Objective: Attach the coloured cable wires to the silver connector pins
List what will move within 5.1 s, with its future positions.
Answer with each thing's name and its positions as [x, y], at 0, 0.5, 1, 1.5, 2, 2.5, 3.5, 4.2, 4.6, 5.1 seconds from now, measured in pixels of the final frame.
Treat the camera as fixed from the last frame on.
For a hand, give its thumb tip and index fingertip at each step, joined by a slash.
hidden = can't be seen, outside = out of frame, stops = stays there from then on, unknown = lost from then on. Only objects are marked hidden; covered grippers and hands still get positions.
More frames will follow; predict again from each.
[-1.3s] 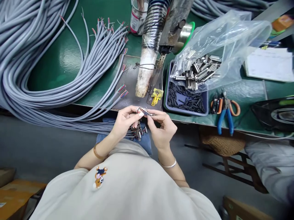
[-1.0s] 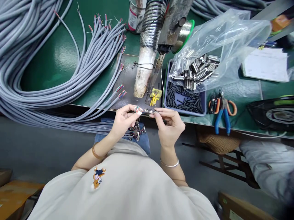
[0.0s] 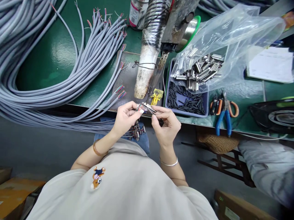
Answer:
right hand: [152, 115]/[153, 119] [152, 113]/[153, 116] [152, 112]/[153, 115] [151, 110]/[151, 113] [150, 111]/[151, 115] [150, 111]/[151, 115] [147, 111]/[149, 116] [147, 111]/[149, 116] [147, 108]/[149, 111] [149, 113]/[149, 117]

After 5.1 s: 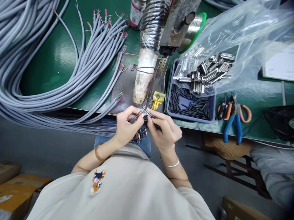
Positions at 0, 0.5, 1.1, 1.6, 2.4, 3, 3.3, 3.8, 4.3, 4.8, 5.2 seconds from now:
silver connector: [147, 112] [146, 123] [146, 124] [146, 126] [147, 128] [147, 126] [147, 127] [147, 121] stops
grey cable with coloured wires: [137, 115] [138, 122] [139, 126] [139, 127] [141, 129] [141, 129] [140, 127] [142, 125] [142, 122] [142, 125] [138, 123]
thin solder wire: hidden [179, 114] [162, 101] [162, 101] hidden hidden hidden hidden [162, 105] [163, 103] [164, 100]
left hand: [144, 115]/[141, 118] [142, 127]/[138, 123] [147, 132]/[141, 127] [142, 131]/[140, 129] [143, 133]/[143, 133] [144, 131]/[142, 132] [142, 130]/[142, 127] [148, 131]/[146, 125] [144, 126]/[145, 123] [149, 128]/[142, 124] [142, 125]/[135, 124]
right hand: [148, 118]/[148, 123] [187, 134]/[178, 131] [149, 124]/[145, 119] [149, 122]/[145, 125] [146, 126]/[145, 125] [153, 124]/[150, 124] [150, 128]/[149, 128] [147, 125]/[147, 127] [160, 123]/[158, 118] [150, 127]/[150, 131] [171, 128]/[174, 124]

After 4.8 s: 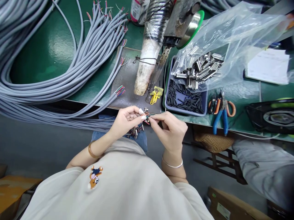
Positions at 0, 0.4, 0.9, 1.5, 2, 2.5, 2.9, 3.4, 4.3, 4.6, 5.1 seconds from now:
silver connector: [147, 114] [148, 112] [147, 106] [148, 102] [149, 102] [148, 103] [148, 101] [148, 105] [144, 110] [145, 105] [148, 103]
grey cable with coloured wires: [142, 116] [139, 114] [140, 110] [140, 103] [140, 102] [140, 105] [140, 103] [139, 109] [136, 115] [140, 108] [140, 103]
thin solder wire: [164, 94] [164, 92] [164, 82] [165, 76] [166, 75] [165, 76] [164, 76] [165, 79] [166, 83] [166, 81] [167, 76]
left hand: [150, 119]/[143, 116] [144, 115]/[135, 115] [148, 111]/[136, 112] [145, 104]/[137, 106] [145, 103]/[138, 106] [147, 105]/[139, 108] [144, 103]/[140, 105] [143, 114]/[141, 108] [139, 116]/[134, 116] [147, 111]/[137, 111] [144, 105]/[139, 106]
right hand: [150, 118]/[150, 122] [170, 118]/[174, 114] [149, 113]/[149, 115] [150, 109]/[151, 113] [149, 109]/[150, 113] [150, 109]/[150, 113] [149, 107]/[149, 109] [151, 111]/[152, 114] [147, 117]/[147, 121] [149, 114]/[149, 116] [150, 110]/[151, 114]

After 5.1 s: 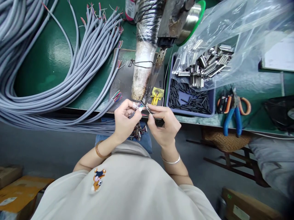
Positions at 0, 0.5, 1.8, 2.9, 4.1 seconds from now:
silver connector: [147, 108] [147, 106] [146, 105] [149, 119] [146, 106]
grey cable with coloured wires: [138, 108] [138, 107] [138, 107] [140, 124] [138, 108]
thin solder wire: [164, 78] [164, 77] [162, 77] [162, 89] [163, 78]
left hand: [143, 110]/[137, 111] [142, 109]/[137, 111] [142, 108]/[138, 111] [145, 131]/[142, 128] [143, 110]/[137, 111]
right hand: [150, 114]/[150, 120] [149, 113]/[150, 117] [147, 111]/[147, 114] [150, 116]/[156, 120] [149, 112]/[150, 117]

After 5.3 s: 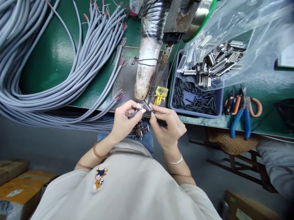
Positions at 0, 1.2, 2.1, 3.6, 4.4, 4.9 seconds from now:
silver connector: [148, 106] [150, 105] [152, 118] [157, 116] [156, 116] [147, 113]
grey cable with coloured wires: [140, 108] [142, 105] [143, 122] [148, 119] [146, 121] [140, 116]
thin solder wire: [168, 76] [166, 74] [205, 111] [169, 96] [166, 95] [169, 104]
left hand: [147, 111]/[141, 112] [140, 109]/[145, 112] [142, 125]/[145, 126] [150, 123]/[149, 121] [148, 125]/[147, 124] [147, 119]/[139, 119]
right hand: [151, 114]/[152, 119] [150, 110]/[150, 114] [228, 129]/[206, 124] [160, 117]/[159, 123] [157, 119]/[157, 113] [185, 122]/[188, 113]

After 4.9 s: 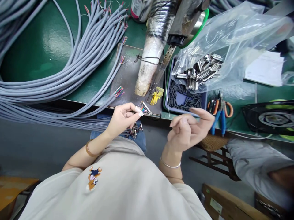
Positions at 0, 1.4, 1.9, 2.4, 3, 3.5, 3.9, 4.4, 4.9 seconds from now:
silver connector: [147, 109] [150, 99] [147, 100] [150, 100] [149, 99] [147, 101] [147, 101] [146, 101] [149, 99]
grey cable with coloured wires: [139, 111] [141, 101] [140, 103] [142, 102] [141, 102] [140, 104] [140, 104] [139, 104] [142, 101]
thin solder wire: [168, 101] [163, 77] [163, 76] [162, 77] [161, 77] [161, 78] [161, 80] [164, 85] [162, 79]
left hand: [147, 114]/[138, 115] [147, 104]/[141, 105] [146, 106]/[139, 106] [146, 105]/[141, 106] [145, 105]/[141, 106] [142, 106]/[141, 108] [141, 108]/[141, 108] [144, 108]/[139, 107] [145, 104]/[141, 105]
right hand: [182, 116]/[185, 109] [151, 105]/[150, 107] [149, 106]/[149, 109] [150, 106]/[151, 110] [149, 105]/[150, 107] [149, 108]/[150, 110] [149, 108]/[150, 111] [163, 110]/[166, 106] [150, 106]/[151, 105]

